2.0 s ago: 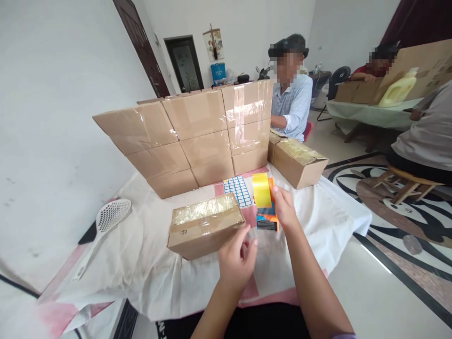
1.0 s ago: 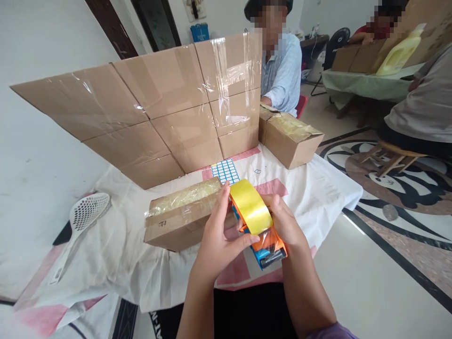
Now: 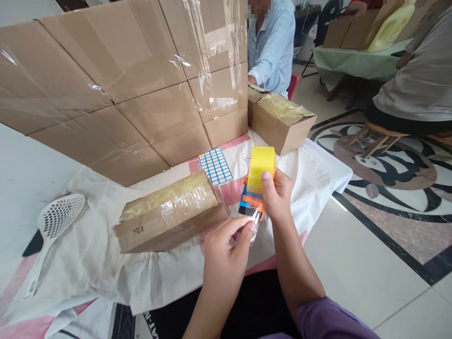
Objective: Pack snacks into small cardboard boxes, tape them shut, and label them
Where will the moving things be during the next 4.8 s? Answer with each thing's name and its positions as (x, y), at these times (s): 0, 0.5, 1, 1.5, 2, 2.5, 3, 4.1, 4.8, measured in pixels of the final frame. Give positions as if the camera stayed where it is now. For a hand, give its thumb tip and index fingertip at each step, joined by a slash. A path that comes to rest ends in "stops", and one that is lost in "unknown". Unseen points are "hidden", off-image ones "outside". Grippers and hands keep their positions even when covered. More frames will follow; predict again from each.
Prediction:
orange and blue tape dispenser with yellow roll: (258, 181) (251, 187) (255, 187) (257, 185) (256, 184) (249, 201) (257, 205) (263, 199) (260, 204)
strip of clear tape: (253, 224) (247, 219) (260, 234) (258, 232) (251, 231) (247, 239) (260, 243) (254, 258) (254, 246)
left hand: (252, 223)/(257, 224) (252, 230)/(255, 230) (265, 247)/(263, 241) (261, 245)/(261, 237) (252, 244)/(247, 238) (243, 243)/(241, 253) (248, 249)/(248, 258) (251, 260)/(248, 273) (249, 250)/(247, 260)
right hand: (262, 170)/(256, 184) (253, 171)/(252, 179) (268, 166)/(262, 178) (284, 175)/(260, 181) (263, 175)/(254, 171) (263, 171)/(243, 177) (281, 171)/(257, 187) (282, 170)/(259, 174) (286, 169)/(252, 179)

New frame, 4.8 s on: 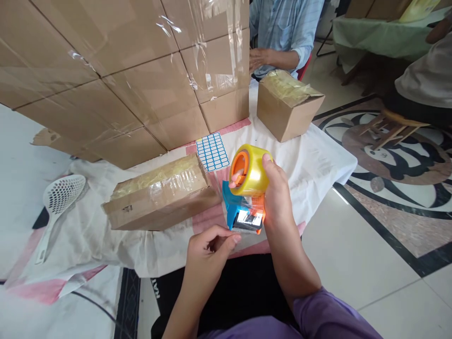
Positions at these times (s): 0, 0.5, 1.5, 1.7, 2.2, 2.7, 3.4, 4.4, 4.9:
orange and blue tape dispenser with yellow roll: (246, 186) (246, 186) (284, 168) (267, 166) (255, 165) (260, 166) (261, 162) stops
strip of clear tape: (242, 229) (243, 229) (207, 228) (207, 231) (208, 233) (201, 234) (173, 255) (111, 225) (126, 205)
left hand: (237, 233)/(235, 242) (238, 232)/(234, 243) (196, 231)/(194, 234) (197, 230)/(195, 232) (195, 230)/(195, 235) (189, 240)/(191, 248) (172, 256)/(178, 262) (105, 251)/(128, 246) (116, 240)/(116, 223)
right hand: (278, 149)/(242, 161) (276, 151)/(239, 163) (330, 139)/(301, 146) (287, 138)/(268, 144) (250, 154)/(249, 156) (257, 151)/(262, 152) (168, 253)/(166, 270) (48, 227)/(76, 221) (122, 195)/(121, 202)

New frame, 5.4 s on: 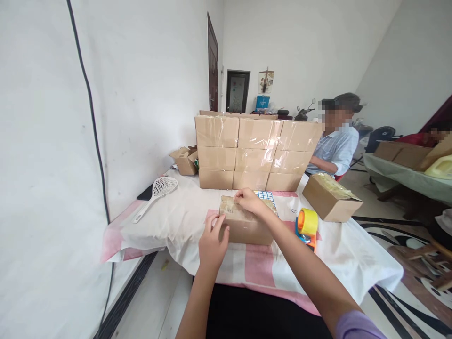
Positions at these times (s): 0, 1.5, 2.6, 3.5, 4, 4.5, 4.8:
small blue-edged label sticker: hidden hidden hidden hidden hidden (289, 198) (275, 197)
left hand: (225, 227)/(225, 215) (229, 229)/(229, 216) (229, 216)/(230, 214) (224, 222)/(218, 213) (221, 221)/(216, 212) stops
right hand: (235, 201)/(234, 204) (235, 201)/(233, 203) (249, 201)/(250, 190) (268, 194)/(272, 193) (288, 204)/(291, 203) (281, 199)/(284, 199) (271, 199)/(271, 204)

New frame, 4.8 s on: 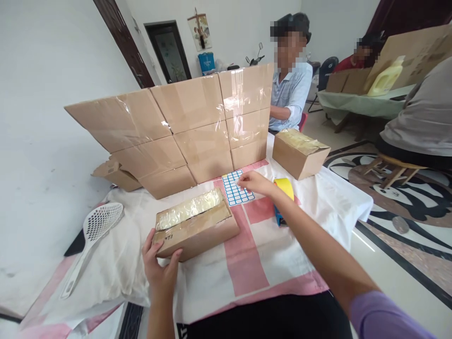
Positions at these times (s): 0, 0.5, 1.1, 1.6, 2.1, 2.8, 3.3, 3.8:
small taped cardboard box: (196, 224) (204, 223) (211, 222) (211, 222) (212, 229) (215, 230) (359, 183) (336, 182)
small blue-edged label sticker: (239, 184) (246, 201) (251, 206) (254, 205) (248, 223) (248, 223) hidden hidden
left hand: (180, 246)/(163, 243) (184, 246)/(163, 246) (187, 246)/(162, 247) (187, 246)/(162, 247) (176, 250)/(153, 247) (175, 252)/(153, 241) (184, 241)/(168, 233) (179, 241)/(173, 237)
right hand: (239, 184)/(241, 189) (239, 205)/(237, 207) (233, 206)/(230, 207) (239, 214)/(229, 203) (232, 231)/(225, 201) (229, 258)/(232, 195) (348, 220)/(422, 193) (327, 208)/(382, 190)

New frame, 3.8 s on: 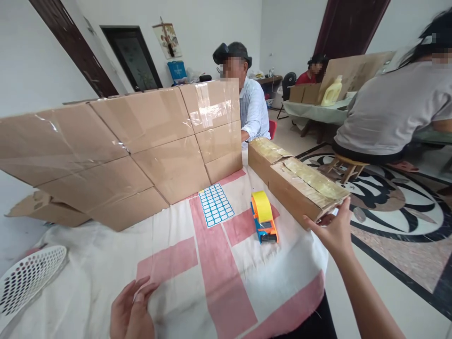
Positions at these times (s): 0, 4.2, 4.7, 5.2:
small taped cardboard box: (307, 190) (272, 160) stops
small cardboard box with torn flaps: (48, 209) (48, 209) (48, 209) (92, 256)
white snack packet with brown squares: hidden hidden (41, 205) outside

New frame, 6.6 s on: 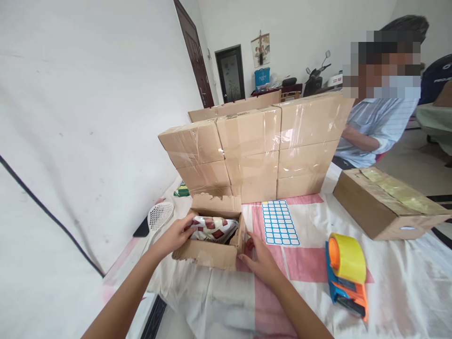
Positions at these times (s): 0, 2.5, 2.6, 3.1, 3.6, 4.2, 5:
small cardboard box with torn flaps: (210, 237) hidden (217, 246) (213, 256) (214, 255) (215, 255) (223, 254)
white snack packet with brown squares: (214, 228) (229, 240) (229, 241) (227, 252) (216, 255) stops
left hand: (197, 227)/(198, 226) (221, 234)/(224, 239) (222, 235)/(225, 240) (216, 248)/(222, 244) (191, 246)/(194, 252) (185, 251)/(191, 255) (188, 257)/(193, 240)

